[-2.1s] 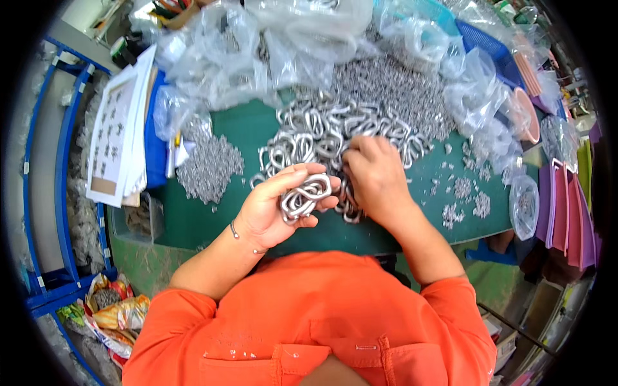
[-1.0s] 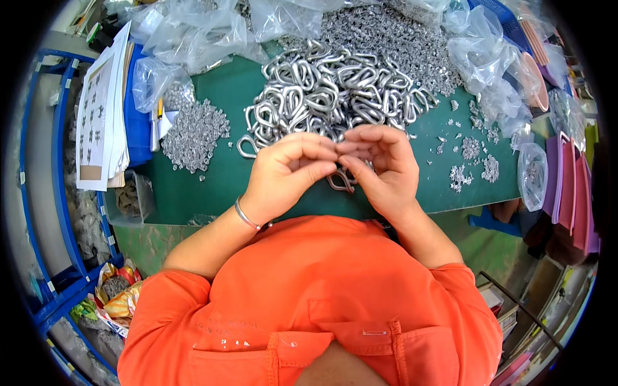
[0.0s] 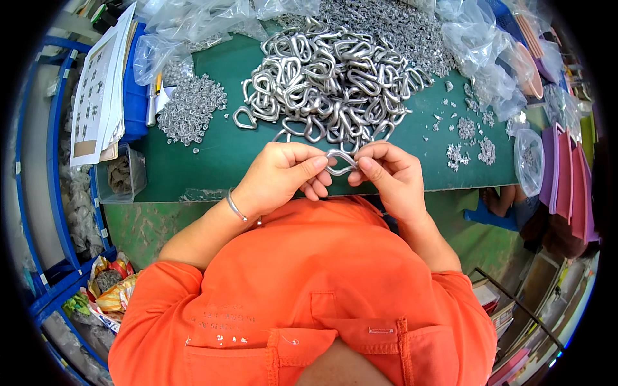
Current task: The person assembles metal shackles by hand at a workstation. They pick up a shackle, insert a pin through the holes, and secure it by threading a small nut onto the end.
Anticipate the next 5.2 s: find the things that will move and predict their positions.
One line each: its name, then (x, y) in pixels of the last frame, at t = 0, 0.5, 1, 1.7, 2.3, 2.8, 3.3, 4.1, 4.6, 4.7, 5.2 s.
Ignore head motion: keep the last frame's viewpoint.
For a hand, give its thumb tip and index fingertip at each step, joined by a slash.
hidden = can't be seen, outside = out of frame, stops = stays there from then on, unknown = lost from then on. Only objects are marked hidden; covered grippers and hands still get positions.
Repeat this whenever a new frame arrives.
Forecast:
twisted silver metal link: (341, 162) (343, 154) (315, 167) (297, 146) (294, 164) (290, 166) (286, 141) (284, 141) hidden hidden hidden
twisted silver metal link: hidden hidden hidden (339, 132) (315, 148) (303, 160) (289, 140) (292, 150) hidden hidden hidden
twisted silver metal link: hidden hidden hidden hidden hidden (367, 111) (328, 137) (329, 132) (302, 170) (301, 168) (299, 156)
left hand: (324, 159)/(332, 163) (321, 155)/(334, 142) (320, 140)/(338, 146) (322, 141)/(325, 141) (302, 124)/(329, 130) (300, 126)/(322, 132) (313, 137)/(315, 121) (302, 127)/(312, 117) (308, 140)/(317, 148) (310, 142)/(315, 145) (313, 137)/(316, 130)
right hand: (363, 160)/(358, 156) (363, 162)/(362, 155) (337, 182)/(333, 176) (355, 151)/(362, 139) (363, 127)/(370, 121) (378, 117)/(373, 113) (355, 146)/(348, 124) (345, 152)/(361, 119) (348, 134)/(349, 124) (343, 127)/(343, 109) (346, 147)/(340, 119)

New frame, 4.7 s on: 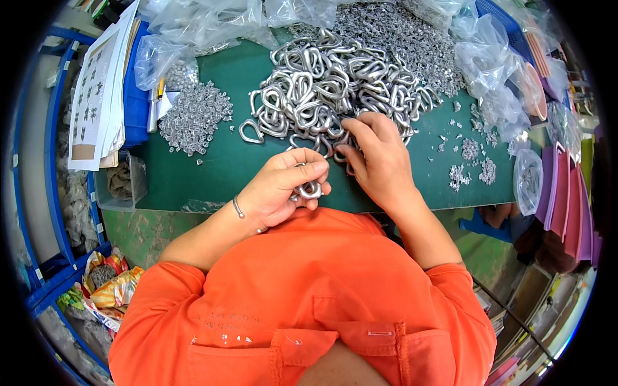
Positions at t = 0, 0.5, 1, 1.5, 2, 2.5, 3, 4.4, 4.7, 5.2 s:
twisted silver metal link: hidden (343, 154) (341, 161) (323, 184) (302, 182) (305, 173) (304, 174) hidden hidden hidden
twisted silver metal link: hidden hidden hidden hidden (359, 132) (342, 159) (344, 158) (306, 174) (307, 158) outside
left hand: (319, 162)/(323, 164) (323, 159)/(326, 151) (318, 160)/(325, 157) (312, 145)/(337, 169) (308, 155)/(321, 162) (322, 159)/(327, 149) (321, 161)/(322, 150) (316, 154)/(322, 151) (307, 129)/(321, 128) outside
right hand: (352, 147)/(354, 130) (355, 170)/(351, 141) (352, 181)/(349, 145) (343, 177)/(334, 169) (357, 143)/(362, 131) (349, 168)/(344, 156) (351, 176)/(371, 132) (364, 142)/(364, 125) (348, 142)/(350, 128) (386, 141)/(386, 128)

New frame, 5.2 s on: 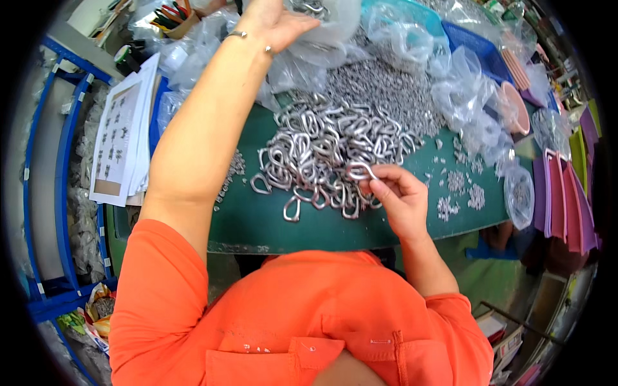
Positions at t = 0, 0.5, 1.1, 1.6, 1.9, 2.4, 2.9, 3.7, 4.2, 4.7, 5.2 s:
twisted silver metal link: (361, 172) (345, 194) (346, 203) (348, 205) (350, 207) (351, 210) hidden hidden hidden hidden hidden
twisted silver metal link: hidden hidden hidden hidden hidden hidden hidden (348, 176) (340, 199) stops
left hand: outside (332, 186)/(334, 174) (326, 197)/(330, 188) (329, 201)/(333, 192) (330, 207)/(334, 200) (330, 209)/(332, 203) (320, 198)/(323, 193) (321, 195)/(328, 187) (320, 200)/(325, 194) (324, 202)/(325, 190) (316, 195)/(323, 179)
right hand: (373, 186)/(371, 175) (358, 201)/(361, 180) (359, 204)/(361, 192) (362, 210)/(378, 187) (364, 210)/(381, 189) (361, 211)/(367, 199) (452, 40)/(449, 34) (365, 185)/(366, 178) (353, 207)/(354, 198) (361, 203)/(357, 186) (354, 210)/(354, 190)

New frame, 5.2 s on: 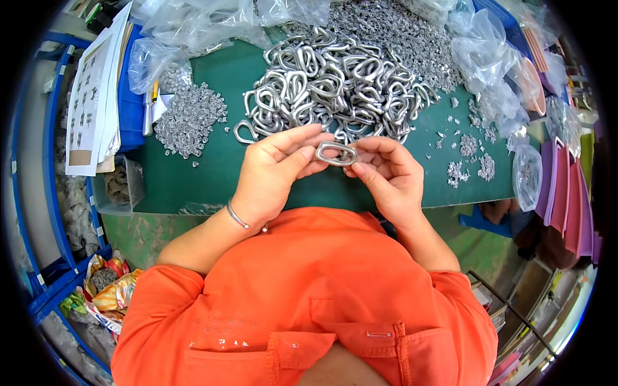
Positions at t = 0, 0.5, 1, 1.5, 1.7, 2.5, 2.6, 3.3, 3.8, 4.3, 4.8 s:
twisted silver metal link: (336, 153) (339, 152) (340, 153) outside outside hidden hidden hidden hidden hidden hidden
twisted silver metal link: hidden hidden hidden hidden hidden (337, 157) (336, 157) (346, 154) (338, 170) (314, 125) (292, 149)
left hand: (311, 147)/(320, 128) (305, 149)/(323, 122) (313, 152)/(322, 125) (314, 154)/(325, 135) (305, 154)/(315, 138) (320, 150)/(330, 143) (315, 147)/(326, 143) (321, 163)/(325, 149) (321, 163)/(321, 155) (292, 129)/(317, 127) (314, 148)/(324, 141)
right hand: (358, 168)/(359, 143) (362, 163)/(363, 140) (362, 165)/(361, 147) (449, 17)/(440, 12) outside (353, 160)/(352, 136) (350, 168)/(347, 134) (361, 168)/(359, 145) (360, 162)/(355, 172) (374, 122)/(383, 111) (366, 162)/(369, 132)

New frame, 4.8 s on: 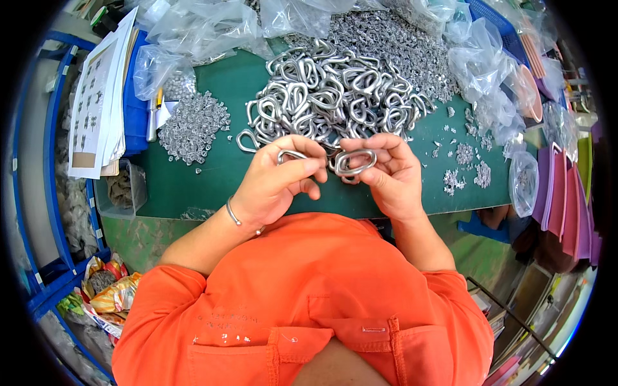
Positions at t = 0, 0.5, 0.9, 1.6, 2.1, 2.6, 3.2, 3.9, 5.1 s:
twisted silver metal link: (293, 158) (289, 163) (284, 171) (269, 227) (295, 192) (290, 202) (287, 200) (291, 194) (294, 194)
twisted silver metal link: (355, 162) (339, 166) (334, 178) hidden hidden hidden hidden hidden hidden
twisted silver metal link: hidden hidden hidden hidden (374, 154) (331, 196) (330, 191) (338, 187) (324, 192)
left hand: (314, 158)/(323, 150) (314, 154)/(324, 160) (311, 162)/(319, 168) (265, 196)/(285, 218) (318, 185)/(328, 178) (315, 194)/(322, 176) (312, 195)/(318, 185) (313, 186)/(321, 178) (319, 190)/(321, 184)
right hand: (363, 171)/(366, 142) (357, 164)/(349, 155) (355, 165)/(345, 164) (428, 76)/(422, 66) (371, 156)/(374, 154) (350, 195)/(349, 184) (345, 203)/(352, 201) (358, 198)/(363, 193) (343, 191)/(348, 164)

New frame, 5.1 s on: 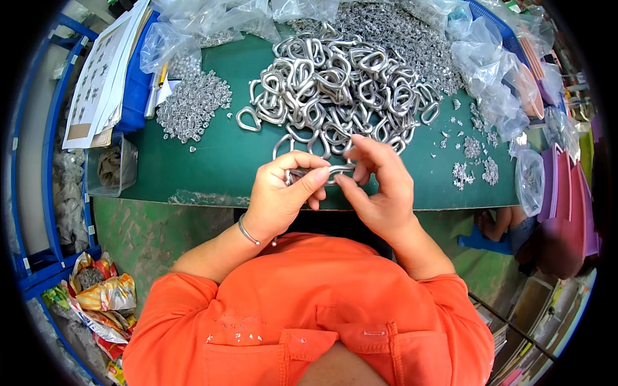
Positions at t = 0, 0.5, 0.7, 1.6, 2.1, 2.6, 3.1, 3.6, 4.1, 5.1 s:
twisted silver metal link: hidden (340, 164) (339, 159) (341, 171) (307, 194) (306, 192) (300, 195) (276, 188) (284, 195) (285, 191)
twisted silver metal link: hidden hidden hidden hidden (343, 133) (345, 157) (320, 172) (289, 163) (309, 182) (306, 193)
twisted silver metal link: hidden hidden hidden hidden hidden hidden hidden (319, 155) (331, 163) (334, 168)
left hand: (322, 172)/(325, 166) (319, 169)/(322, 157) (318, 162)/(320, 153) (317, 162)/(324, 158) (316, 166)/(320, 172) (320, 158)/(326, 163) (304, 153)/(326, 157) (265, 139)/(298, 142) (299, 158)/(303, 156) (306, 162)/(314, 156)
right hand: (349, 174)/(356, 140) (362, 171)/(355, 156) (357, 173)/(356, 157) (369, 167)/(365, 150) (349, 139)/(353, 127) (354, 171)/(364, 154) (342, 190)/(346, 179) (329, 162)/(329, 154) (336, 167)/(339, 152) (341, 187)/(337, 154)

